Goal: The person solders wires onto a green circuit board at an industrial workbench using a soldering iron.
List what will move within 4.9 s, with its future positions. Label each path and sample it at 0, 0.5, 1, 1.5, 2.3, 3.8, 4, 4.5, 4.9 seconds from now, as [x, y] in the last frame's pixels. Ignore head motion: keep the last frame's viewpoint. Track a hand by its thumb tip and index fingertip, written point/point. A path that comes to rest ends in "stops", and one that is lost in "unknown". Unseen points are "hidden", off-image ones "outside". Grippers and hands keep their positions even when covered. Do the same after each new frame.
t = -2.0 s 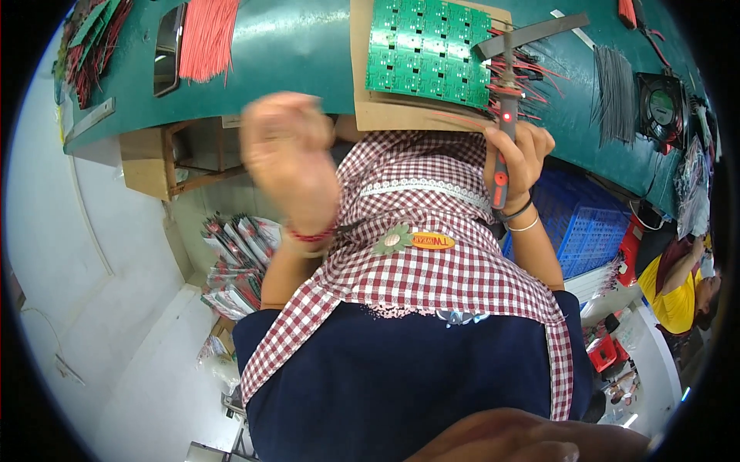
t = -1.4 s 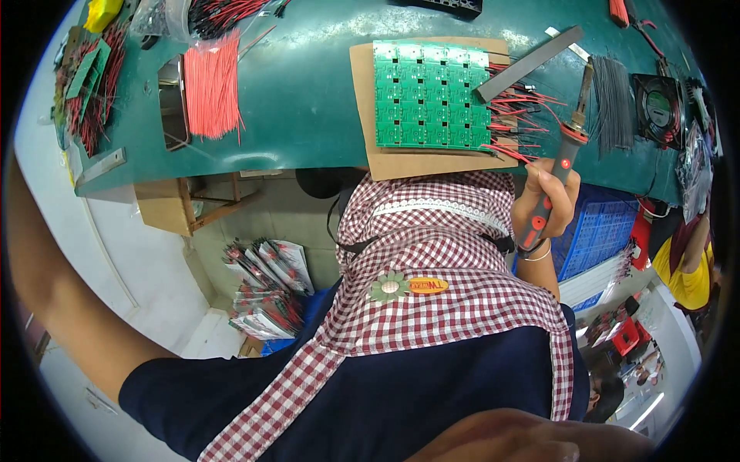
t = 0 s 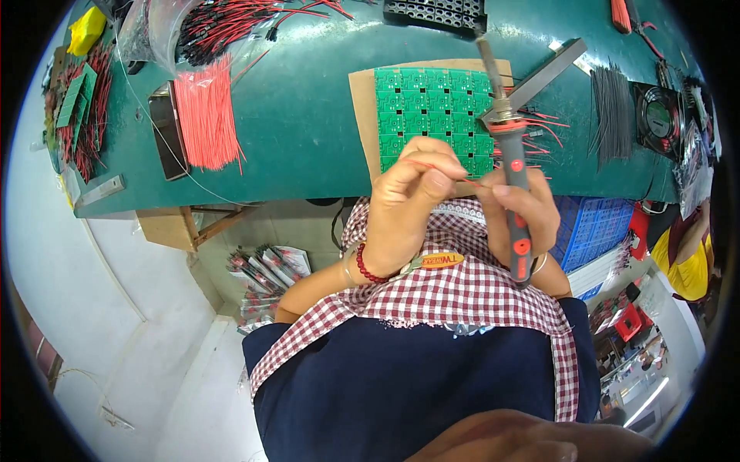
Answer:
grey and red soldering iron: [513, 162] [500, 105] [506, 95] [556, 53] [492, 141] [528, 147] [515, 130] [514, 101] [519, 81]
green circuit board panel with wires: [435, 118] [435, 118] [435, 118] [435, 118] [425, 123] [413, 112] [414, 110] [415, 87] [420, 75]
dark grey metal bar: [543, 76] [547, 67] [545, 64] [563, 42] [565, 34] stops
single red wire: [467, 181] [348, 167] hidden hidden hidden hidden hidden [375, 140] [399, 82]
left hand: [447, 166]/[458, 150] [358, 175]/[353, 168] [375, 171]/[362, 156] [359, 180]/[344, 167] [414, 203]/[409, 203] [401, 160]/[398, 169] [396, 156]/[394, 165] [372, 144]/[362, 147] [395, 83]/[390, 84]
right hand: [485, 186]/[502, 182] [486, 142]/[489, 116] [495, 127]/[494, 108] [526, 71]/[535, 49] [474, 175]/[475, 164] [499, 177]/[517, 150] [484, 168]/[497, 146] [476, 125]/[492, 112] [483, 102]/[501, 85]

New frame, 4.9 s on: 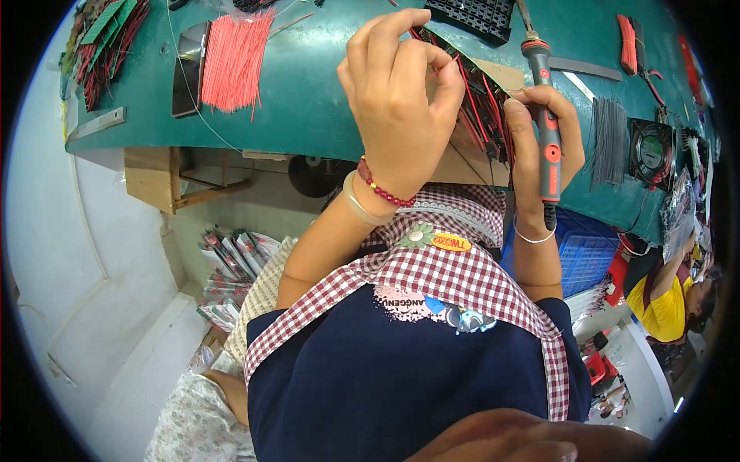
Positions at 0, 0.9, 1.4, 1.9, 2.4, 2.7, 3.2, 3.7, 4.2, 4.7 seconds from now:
grey and red soldering iron: [542, 89] [553, 81] [614, 97] [572, 90] [584, 95] [558, 110] [562, 125] [575, 135] [587, 148] [524, 159]
green circuit board panel with wires: [465, 65] [473, 50] [479, 73] [475, 71] [459, 65] [445, 75] stops
thin silver solder wire: [188, 92] [188, 92] [188, 92] [188, 92] [188, 92] [188, 92] [188, 92] [188, 92] [204, 130] [251, 128]
single red wire: [449, 64] [445, 49] [457, 56] [448, 73] [424, 82] [417, 104] [432, 149] stops
left hand: [442, 66]/[440, 64] [464, 33]/[462, 34] [439, 71]/[440, 70] [435, 85]/[433, 82] [424, 88]/[421, 85] [414, 123]/[409, 104] [374, 152]/[386, 130] outside outside [390, 114]/[387, 112]
right hand: [510, 101]/[528, 89] [523, 92]/[539, 78] [639, 100]/[616, 71] [599, 81]/[572, 77] [610, 90]/[584, 81] [583, 103]/[560, 96] [588, 124]/[567, 113] [599, 137]/[586, 130] [609, 150]/[595, 142] [536, 158]/[536, 147]

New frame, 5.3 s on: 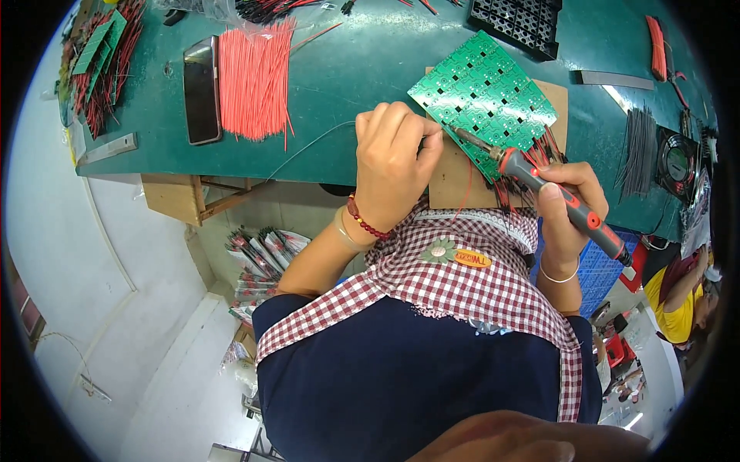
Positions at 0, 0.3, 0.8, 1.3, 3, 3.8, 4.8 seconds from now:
grey and red soldering iron: [540, 185] [534, 184] [521, 196] [511, 201] [599, 149] [641, 118] [658, 156]
green circuit board panel with wires: [483, 102] [483, 102] [483, 102] [483, 102] [523, 85] [567, 84] [588, 84]
thin silver solder wire: [318, 139] [317, 138] [316, 138] [315, 138] [181, 123] stops
single black wire: [503, 173] [503, 173] [503, 173] [503, 173] [503, 173] [503, 173] [483, 158]
left hand: [429, 131]/[427, 134] [426, 131]/[424, 134] [426, 132]/[424, 135] [428, 134]/[425, 135] [197, 21]/[203, 4] [481, 177]/[493, 163] [498, 149]/[493, 135]
right hand: [544, 185]/[545, 172] [533, 184]/[540, 171] [515, 201]/[527, 183] [502, 208]/[521, 194] [558, 142]/[580, 143] [636, 129]/[644, 117] [641, 150]/[652, 126]

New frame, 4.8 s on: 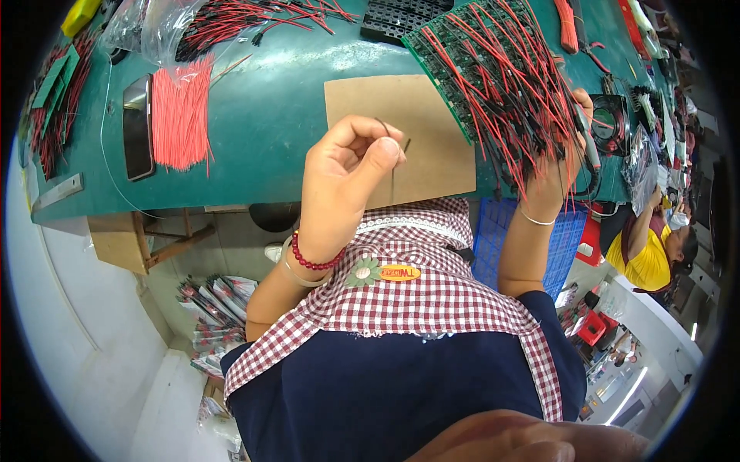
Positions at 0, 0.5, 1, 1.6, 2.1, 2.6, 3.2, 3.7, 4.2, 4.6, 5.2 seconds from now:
grey and red soldering iron: [580, 118] [581, 119] [582, 119] [581, 123] [579, 124] [582, 125] [582, 125] [503, 160] [517, 172] [523, 163] [530, 156]
green circuit board panel with wires: [491, 69] [491, 67] [490, 69] [484, 67] [483, 71] [488, 69] [457, 86] [397, 141] [405, 150] [403, 143] [405, 143]
single black wire: [391, 162] [407, 123] [429, 133] [418, 133] [425, 145] [426, 140] [322, 110] [313, 156] [331, 193] [336, 192] [350, 195]
left hand: [395, 144]/[390, 134] [409, 131]/[403, 128] [430, 141]/[426, 141] [419, 135]/[421, 139] [426, 145]/[427, 145] [428, 147]/[427, 147] [332, 114]/[353, 112] [323, 158]/[328, 157] [354, 196]/[338, 191] [351, 194]/[334, 193] [361, 201]/[346, 199]
right hand: [560, 117]/[568, 93] [570, 114]/[575, 96] [564, 122]/[562, 92] [563, 118]/[562, 94] [559, 125]/[565, 88] [565, 120]/[568, 88] [537, 128]/[569, 131] [462, 187]/[492, 181] [472, 196]/[505, 190] [477, 185]/[510, 181] [482, 178]/[517, 173]

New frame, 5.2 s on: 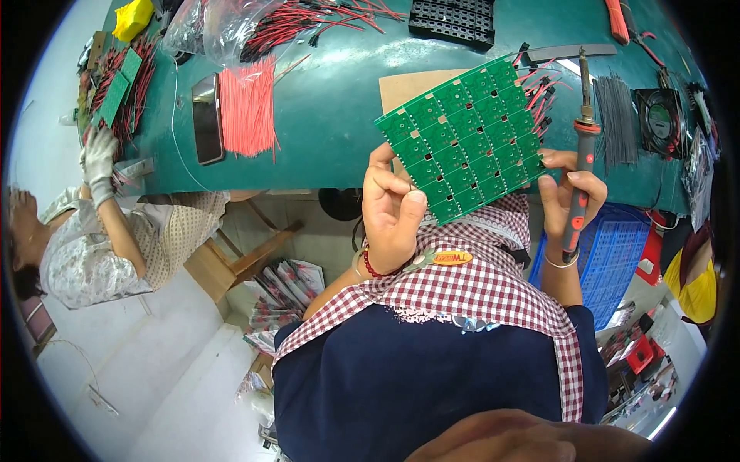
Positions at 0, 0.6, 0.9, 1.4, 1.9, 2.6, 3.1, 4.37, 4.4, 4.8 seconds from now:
grey and red soldering iron: [585, 156] [589, 144] [588, 146] [601, 141] [608, 134] [605, 126] [582, 128] [573, 135] stops
green circuit board panel with wires: [462, 139] [459, 131] [462, 133] [468, 125] [498, 188] [547, 194] [468, 122] [458, 115] stops
single black wire: [412, 187] [409, 183] [408, 186] [413, 187] hidden hidden [436, 182] [413, 157] stops
left hand: [420, 193]/[405, 189] [419, 188]/[401, 185] [419, 188]/[402, 186] [423, 191]/[404, 188] [455, 227]/[437, 224] [475, 232]/[484, 225] [446, 185]/[431, 184] [415, 161]/[408, 158] stops
right hand: [540, 177]/[572, 172] [543, 166]/[577, 158] [541, 171]/[575, 163] [550, 166]/[588, 159] [567, 138]/[605, 132] [559, 127]/[602, 124] [533, 119]/[578, 112] [534, 134]/[558, 128] stops

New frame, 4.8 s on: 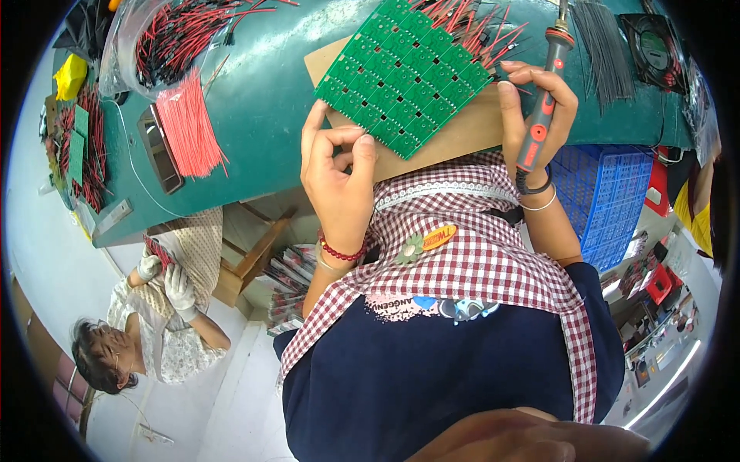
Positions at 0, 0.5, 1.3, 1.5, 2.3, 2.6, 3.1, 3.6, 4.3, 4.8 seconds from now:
grey and red soldering iron: [550, 79] [543, 70] [457, 86] [466, 73] outside outside outside outside [510, 41] [542, 37]
green circuit board panel with wires: [405, 75] [403, 81] [355, 71] [351, 70] outside outside outside outside [370, 40] [353, 73]
single black wire: [365, 133] [369, 132] [300, 130] [332, 147] hidden hidden hidden hidden hidden hidden
left hand: [365, 136]/[358, 137] [367, 136]/[361, 137] [303, 134]/[296, 136] [331, 151]/[322, 152] [377, 45]/[370, 44] [369, 26]/[360, 41] [369, 11]/[359, 26] [364, 12]/[357, 26] [344, 48]/[341, 54] [323, 76]/[317, 81]
right hand: [500, 83]/[531, 72] [491, 83]/[522, 70] [436, 121]/[426, 112] [437, 100]/[435, 99] [490, 12]/outside [488, 20]/outside [495, 19]/outside [496, 30]/outside [461, 99]/[501, 56] [626, 74]/[531, 13]

